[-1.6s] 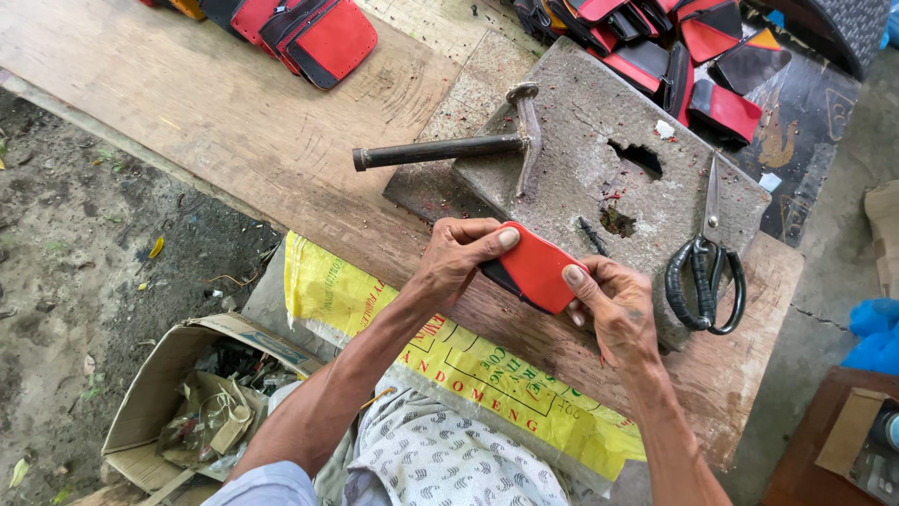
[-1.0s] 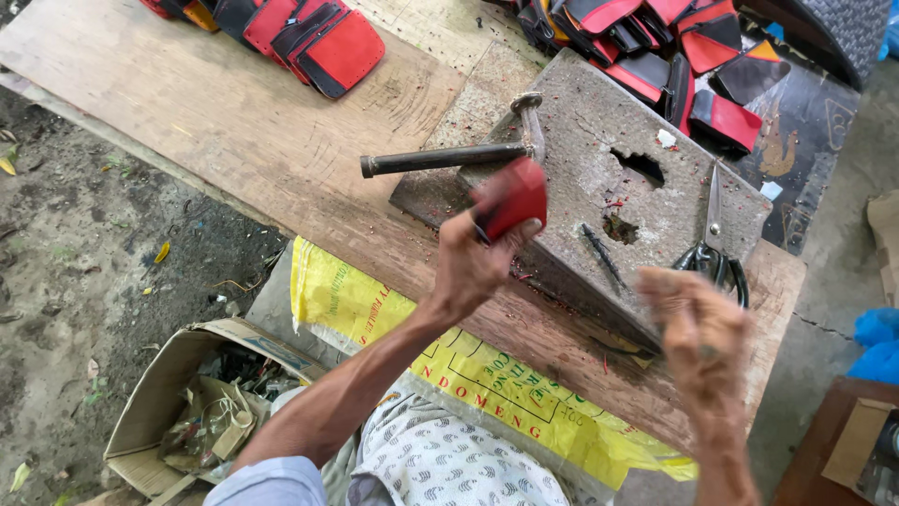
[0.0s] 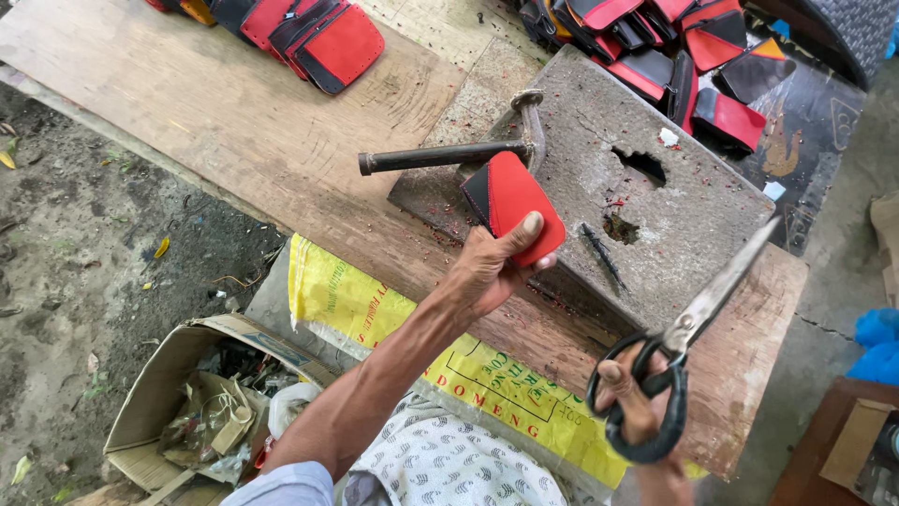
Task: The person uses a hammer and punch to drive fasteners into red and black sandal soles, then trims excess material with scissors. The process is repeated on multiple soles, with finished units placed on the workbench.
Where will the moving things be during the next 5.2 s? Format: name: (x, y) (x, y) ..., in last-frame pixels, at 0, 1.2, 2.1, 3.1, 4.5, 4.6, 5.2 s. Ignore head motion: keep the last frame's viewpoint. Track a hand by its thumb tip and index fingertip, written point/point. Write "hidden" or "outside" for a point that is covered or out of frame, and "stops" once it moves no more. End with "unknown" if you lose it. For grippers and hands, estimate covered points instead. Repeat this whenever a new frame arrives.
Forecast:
red and black leather piece: (514, 207) (514, 210) (523, 228) (524, 224) (531, 220) (532, 220) (545, 232)
black-handled scissors: (671, 349) (581, 351) (560, 330) (567, 339) (574, 351) (573, 352) (620, 329)
left hand: (533, 215)/(536, 221) (539, 220)/(538, 215) (553, 243)/(548, 239) (556, 246)/(553, 237) (557, 256)/(555, 240) (558, 254)/(551, 235) (559, 257)/(560, 241)
right hand: (614, 368)/(619, 373) (544, 379)/(541, 373) (521, 350)/(528, 351) (538, 373)/(542, 366) (559, 394)/(562, 390) (559, 395)/(563, 392) (572, 346)/(569, 352)

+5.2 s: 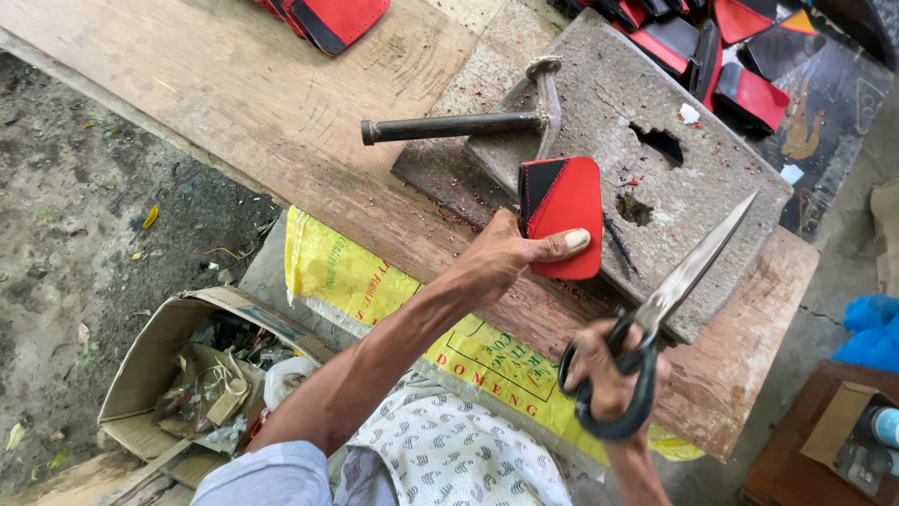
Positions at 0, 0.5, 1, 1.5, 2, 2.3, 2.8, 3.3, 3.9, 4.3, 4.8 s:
red and black leather piece: (562, 214) (593, 260) (565, 259) (550, 222) (580, 238) (547, 265) (549, 274) (549, 291) (554, 296) (555, 294) (545, 292)
black-handled scissors: (643, 323) (667, 278) (623, 293) (636, 304) (662, 281) (633, 314) (579, 349) (580, 350) (585, 342) stops
left hand: (577, 242)/(577, 223) (561, 247)/(557, 204) (565, 250)/(575, 243) (567, 243)/(564, 221) (539, 263)/(567, 224) (571, 242)/(570, 234) (568, 247)/(575, 238) (576, 265)/(567, 260) (582, 269)/(572, 265) (582, 267)/(574, 262) (572, 270)/(569, 262)
right hand: (585, 335)/(580, 340) (631, 288)/(631, 300) (565, 308)/(566, 310) (582, 318)/(580, 309) (614, 290)/(611, 306) (584, 332)/(581, 331) (551, 390)/(540, 364) (537, 386)/(533, 350) (541, 359)/(545, 349) (545, 359)/(546, 355) (560, 383)/(559, 370)

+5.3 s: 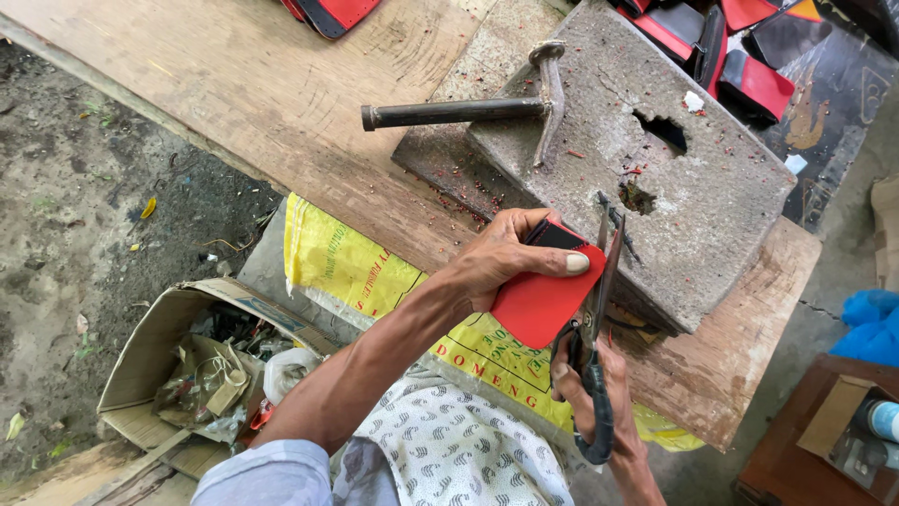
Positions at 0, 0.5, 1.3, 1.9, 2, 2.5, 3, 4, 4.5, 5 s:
red and black leather piece: (548, 287) (548, 286) (540, 284) (529, 266) (526, 263) (523, 265) (525, 266) (519, 268) (518, 246) (604, 190)
black-handled scissors: (590, 342) (600, 342) (604, 351) (579, 346) (579, 344) (580, 352) (579, 350) (585, 360) (694, 326) (725, 254)
left hand: (577, 263)/(565, 253) (579, 265)/(574, 254) (567, 277)/(564, 259) (562, 249)/(556, 234) (559, 249)/(556, 235) (555, 256)/(549, 240) (553, 258)/(536, 240) (552, 263)/(532, 241) (541, 232)/(537, 215) (580, 205)/(586, 205)
right hand: (557, 367)/(562, 362) (567, 374)/(571, 361) (590, 393)/(592, 382) (564, 380)/(565, 374) (564, 379)/(566, 374) (569, 387)/(571, 381) (564, 382)/(566, 378) (572, 394)/(578, 391) (660, 337)/(671, 335) (706, 277)/(738, 257)

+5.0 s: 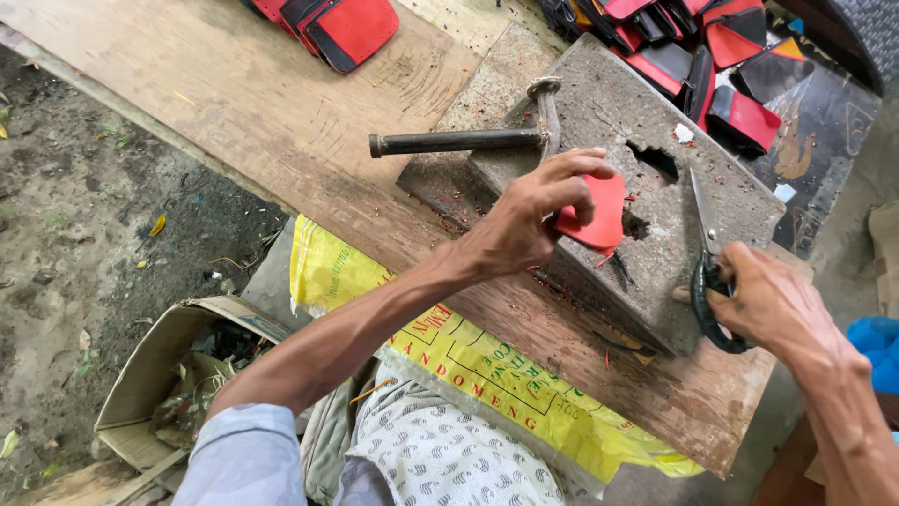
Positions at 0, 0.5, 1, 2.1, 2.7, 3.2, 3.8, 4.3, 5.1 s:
red and black leather piece: (593, 209) (558, 193) (580, 200) (575, 185) (568, 184) stops
black-handled scissors: (708, 267) (706, 247) stops
metal claw hammer: (485, 139) (485, 139) (485, 139) (523, 141) (553, 124) (558, 127) (554, 123) (550, 123) (530, 113)
thin black metal punch: (620, 263) (614, 234) (706, 223) (673, 192) (617, 180) (779, 129) (763, 115) (585, 183) (537, 176)
left hand: (572, 223)/(577, 223) (523, 179)/(528, 155) (549, 209)/(544, 188) (542, 196)/(531, 148) (535, 187)/(531, 162) (539, 191)/(532, 166) (537, 188)/(529, 163) (536, 190)/(532, 159) (524, 148)/(517, 139)
right hand: (697, 290)/(726, 271) (626, 267)/(628, 246) (671, 245)/(672, 235) (626, 204)/(628, 205) (584, 196)/(587, 194) (754, 126)/(762, 129) (736, 115)/(744, 115) (599, 179)/(600, 184) (551, 177)/(556, 182)

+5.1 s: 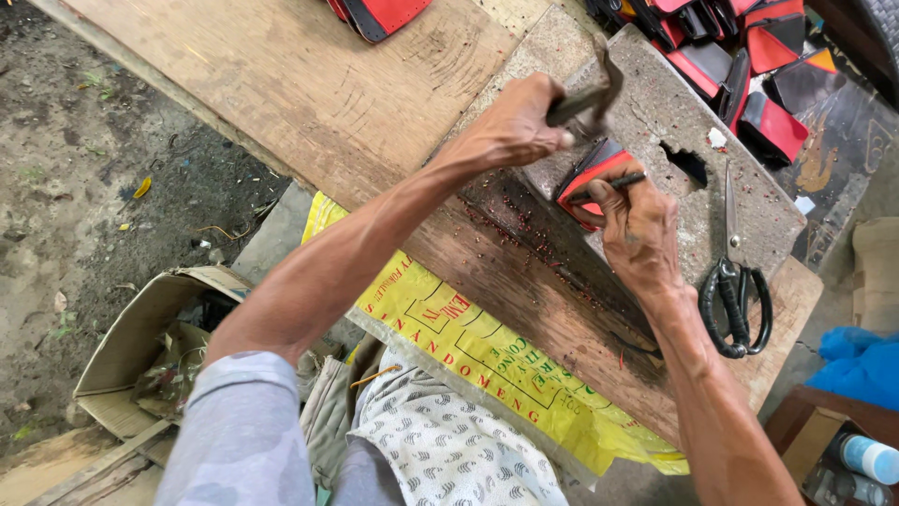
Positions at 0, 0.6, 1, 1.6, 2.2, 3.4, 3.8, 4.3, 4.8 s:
metal claw hammer: (573, 105) (488, 117) (537, 132) (578, 139) (544, 110) (537, 118) (615, 130) (637, 105) (608, 115)
thin black metal punch: (610, 187) (602, 176) (639, 193) (631, 191) (610, 182) (593, 180) (593, 182) (593, 182) (600, 177)
left hand: (562, 143)/(555, 132) (492, 153)/(471, 143) (529, 177)/(516, 160) (561, 178)/(552, 148) (546, 149)/(524, 138) (543, 149)/(521, 146) (621, 148)/(590, 142) (625, 128)/(600, 121) (601, 147)/(568, 146)
right hand: (594, 179)/(596, 185) (587, 176)/(594, 182) (643, 185)/(638, 189) (630, 183)/(623, 187) (592, 178)/(596, 184) (571, 184)/(582, 188) stops

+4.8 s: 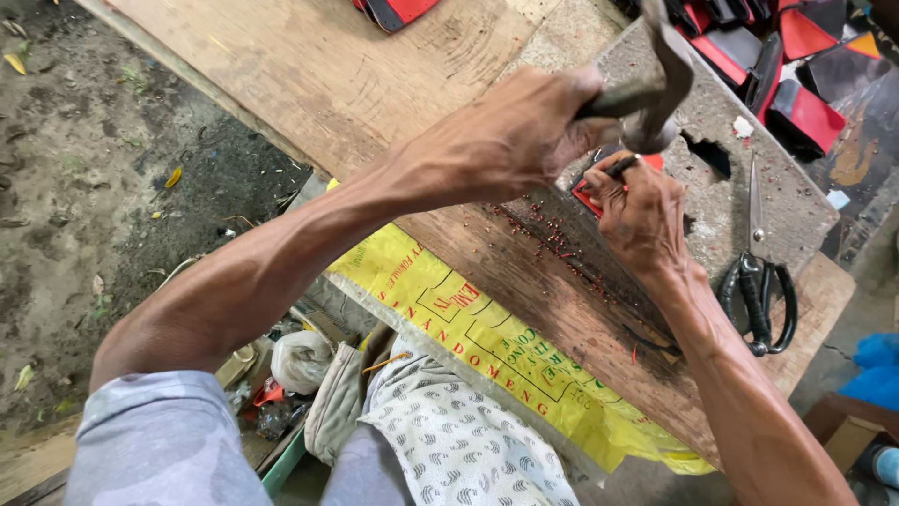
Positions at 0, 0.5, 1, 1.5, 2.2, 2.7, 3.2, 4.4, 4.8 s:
red and black leather piece: (604, 179) (604, 179) (604, 179) (604, 179) (604, 179) (604, 179) (604, 179) (623, 179) (619, 175)
metal claw hammer: (618, 101) (594, 102) (660, 76) (691, 37) (633, 105) (621, 110) (656, 98) (591, 128) (589, 129)
thin black metal punch: (614, 169) (625, 171) (615, 177) (616, 177) (621, 177) (632, 181) (631, 187) (664, 200) (648, 196)
left hand: (609, 135)/(577, 135) (594, 133)/(561, 123) (649, 126)/(625, 101) (718, 89)/(707, 50) (618, 143)/(583, 132) (615, 147)/(585, 135) (637, 141)/(608, 132) (584, 176)/(570, 137) (575, 178)/(565, 144)
right hand: (590, 175)/(599, 179) (604, 172)/(611, 180) (587, 180)/(599, 187) (589, 178)/(603, 186) (600, 178)/(608, 184) (613, 177)/(617, 186) (607, 188)/(608, 194) (660, 190)/(652, 196) (630, 196)/(628, 203)

